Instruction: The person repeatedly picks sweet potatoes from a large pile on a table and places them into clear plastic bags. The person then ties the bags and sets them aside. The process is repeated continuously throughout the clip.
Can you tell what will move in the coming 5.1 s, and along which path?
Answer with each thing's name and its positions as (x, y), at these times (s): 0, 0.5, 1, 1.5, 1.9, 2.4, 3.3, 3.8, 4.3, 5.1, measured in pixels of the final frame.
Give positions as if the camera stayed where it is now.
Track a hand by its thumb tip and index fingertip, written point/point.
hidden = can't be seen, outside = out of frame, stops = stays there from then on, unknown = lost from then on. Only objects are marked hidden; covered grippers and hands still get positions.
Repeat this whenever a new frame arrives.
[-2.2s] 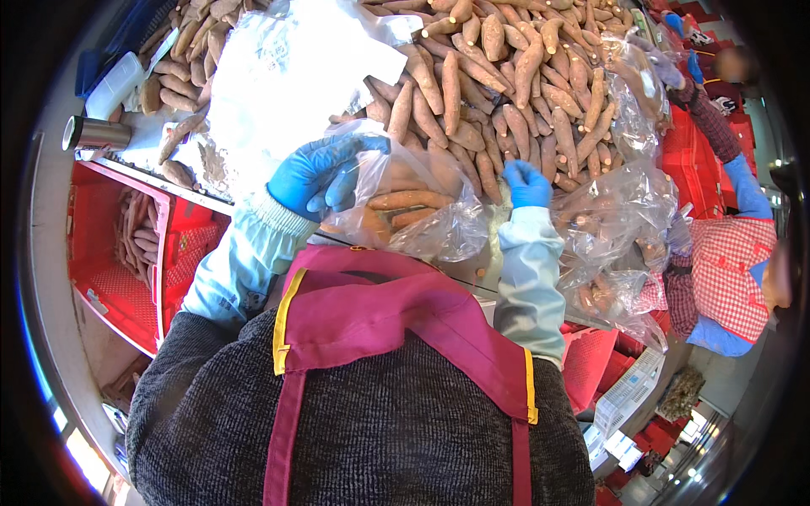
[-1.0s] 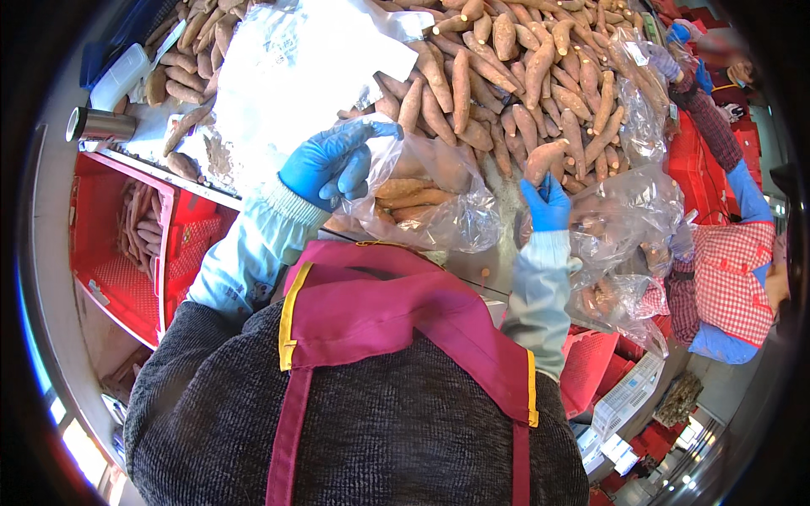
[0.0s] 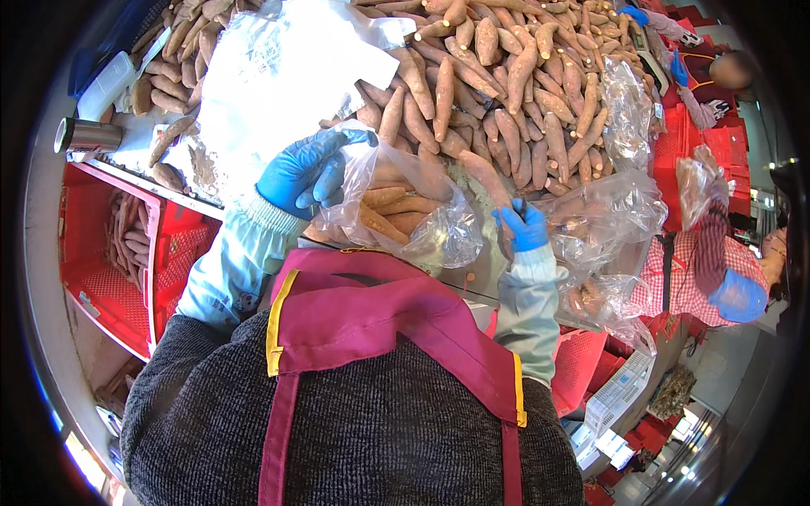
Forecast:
clear plastic bag: (402, 206) (390, 206) (389, 207) (454, 331) (524, 239) (545, 233) stops
clear plastic bag: hidden hidden hidden hidden hidden (295, 75) (355, 185) (377, 167) (390, 180) (378, 191)
small blue-handled knife: (519, 207) (483, 218) (445, 229) (565, 282) (551, 270) (533, 255) hidden hidden hidden hidden
left hand: (332, 132)/(366, 140) (338, 132)/(369, 134) (352, 133)/(384, 135) (288, 214)/(338, 184) (369, 201)/(385, 197) (286, 111)/(276, 94) (336, 177)/(334, 174) (360, 191)/(357, 190) (349, 181)/(346, 117) (325, 157)/(343, 145)
right hand: (500, 209)/(499, 212) (454, 228)/(473, 201) (428, 237)/(451, 213) (639, 273)/(631, 274) (624, 256)/(621, 248) (581, 235)/(562, 214) (390, 184)/(391, 188) (432, 184)/(434, 191) (459, 185)/(467, 198) (432, 202)/(449, 214)

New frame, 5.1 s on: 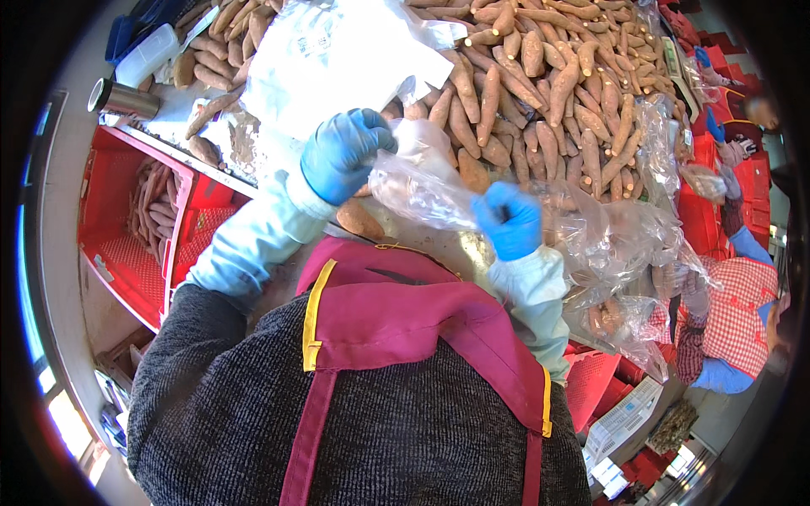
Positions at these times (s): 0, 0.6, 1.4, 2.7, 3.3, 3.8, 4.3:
clear plastic bag: (424, 183) (366, 129) (439, 182) (408, 189) (413, 199) (405, 204) (414, 196)
plump sweet potato: (359, 220) (346, 211) hidden hidden hidden hidden hidden
short sweet potato: (473, 172) (473, 172) hidden (431, 170) hidden hidden hidden
left hand: (375, 145)/(395, 135) (276, 92)/(287, 84) (351, 195)/(390, 184) (357, 125)/(388, 120) (357, 158)/(385, 150) (345, 157)/(374, 152) (355, 144)/(390, 138)
right hand: (474, 201)/(490, 214) (344, 224)/(349, 198) (488, 165)/(486, 161) (447, 180)/(444, 160) (478, 166)/(497, 153) (478, 173)/(498, 163) (494, 172)/(489, 162)

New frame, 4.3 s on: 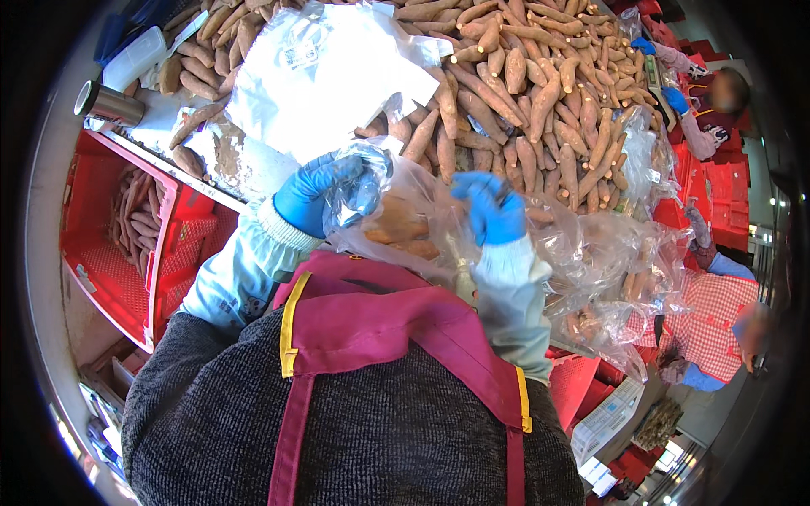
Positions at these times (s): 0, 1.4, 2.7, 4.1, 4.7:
clear plastic bag: (402, 215) (398, 224) (420, 196) (598, 235) (598, 235)
left hand: (347, 165)/(379, 158) (350, 171)/(375, 164) (334, 176)/(355, 164) (382, 197)/(398, 207) (380, 183)/(395, 192)
right hand: (475, 188)/(471, 179) (461, 182)/(467, 176) (486, 264)/(483, 249) (501, 143)/(503, 133) (494, 138)/(488, 142)

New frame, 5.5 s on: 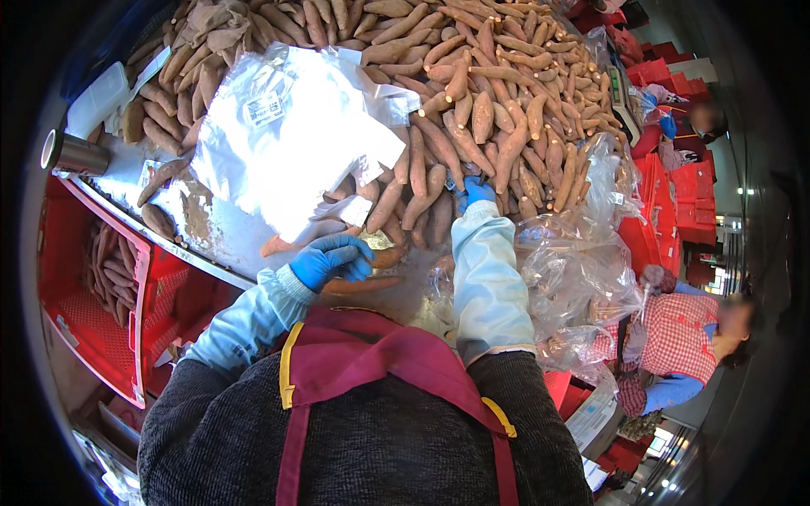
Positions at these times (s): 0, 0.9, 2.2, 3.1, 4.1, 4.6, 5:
clear labeled sweet potato bag: hidden hidden (437, 240) (413, 284) (413, 267) (397, 250) (413, 268)
left hand: (355, 248)/(368, 252) (348, 237)/(362, 243) (415, 225)/(422, 198) (439, 250)/(435, 245) (435, 241)/(431, 242) (320, 199)/(325, 209) (361, 255)/(364, 259)
right hand: (463, 178)/(464, 181) (453, 187)/(453, 190) (434, 287)/(432, 291) (428, 246)/(431, 239) (451, 227)/(455, 226) (478, 242)/(478, 243) (495, 237)/(495, 249)

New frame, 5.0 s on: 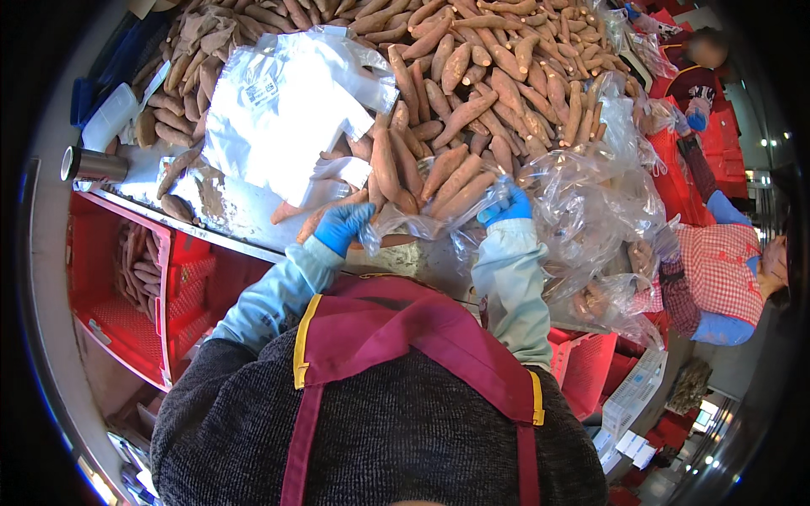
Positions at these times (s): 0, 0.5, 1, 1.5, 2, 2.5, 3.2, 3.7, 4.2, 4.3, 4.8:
clear labeled sweet potato bag: (424, 218) (423, 160) (434, 176) (506, 140) (415, 213) (233, 271) hidden hidden hidden hidden hidden
small blue-handled knife: hidden hidden hidden hidden hidden hidden (495, 142) (489, 170) (478, 151) (477, 148) hidden
long pale sweet potato: hidden hidden hidden hidden hidden hidden (472, 154) (464, 182) (306, 242) (310, 240) (316, 223)
left hand: (367, 207)/(371, 212) (353, 145)/(363, 154) (370, 166)/(379, 171) (371, 183)/(389, 190) (415, 249)/(420, 209) (230, 294)/(230, 285) (339, 250)/(340, 248) (303, 272)/(318, 277) (304, 222)/(320, 216) (307, 218)/(325, 215) (310, 200)/(335, 198)
right hand: (508, 180)/(509, 192) (495, 123)/(505, 116) (488, 144)/(493, 150) (562, 118)/(563, 119) (432, 233)/(430, 230) (452, 204)/(445, 206) (479, 158)/(457, 145) (477, 191)/(435, 173) (464, 166)/(459, 159) (482, 142)/(479, 135) (485, 149)/(487, 124)

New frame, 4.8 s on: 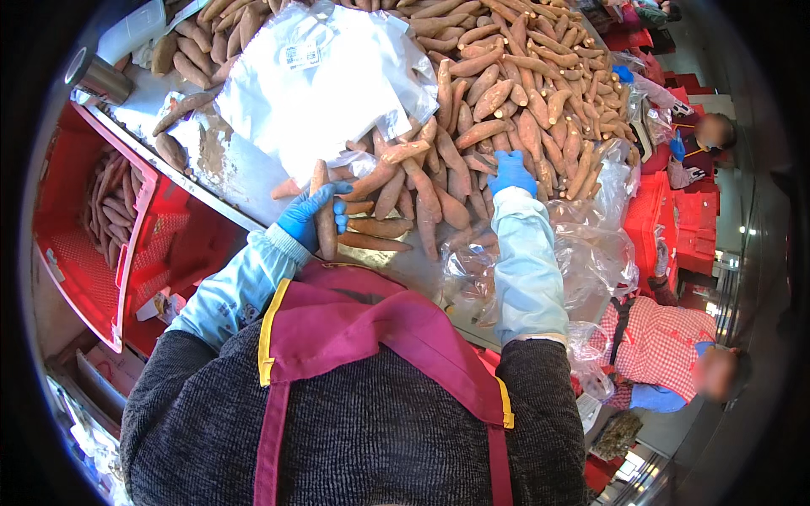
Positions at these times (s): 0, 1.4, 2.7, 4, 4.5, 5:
small blue-handled knife: hidden (493, 177) (399, 163) hidden hidden hidden
long pale sweet potato: (324, 210) (310, 198) (274, 212) (240, 208) (260, 211) (258, 211)
pale sweet potato: hidden hidden hidden (390, 216) (484, 178) (484, 178)
left hand: (327, 186)/(348, 190) (310, 184)/(340, 160) (270, 196)/(289, 184) (232, 188)/(256, 180) (254, 190)/(278, 185) (251, 191)/(274, 185)
right hand: (492, 180)/(500, 158) (472, 184)/(449, 170) (411, 174)/(412, 143) (425, 222)/(422, 228) (452, 207)/(434, 205) (392, 242)/(402, 215)

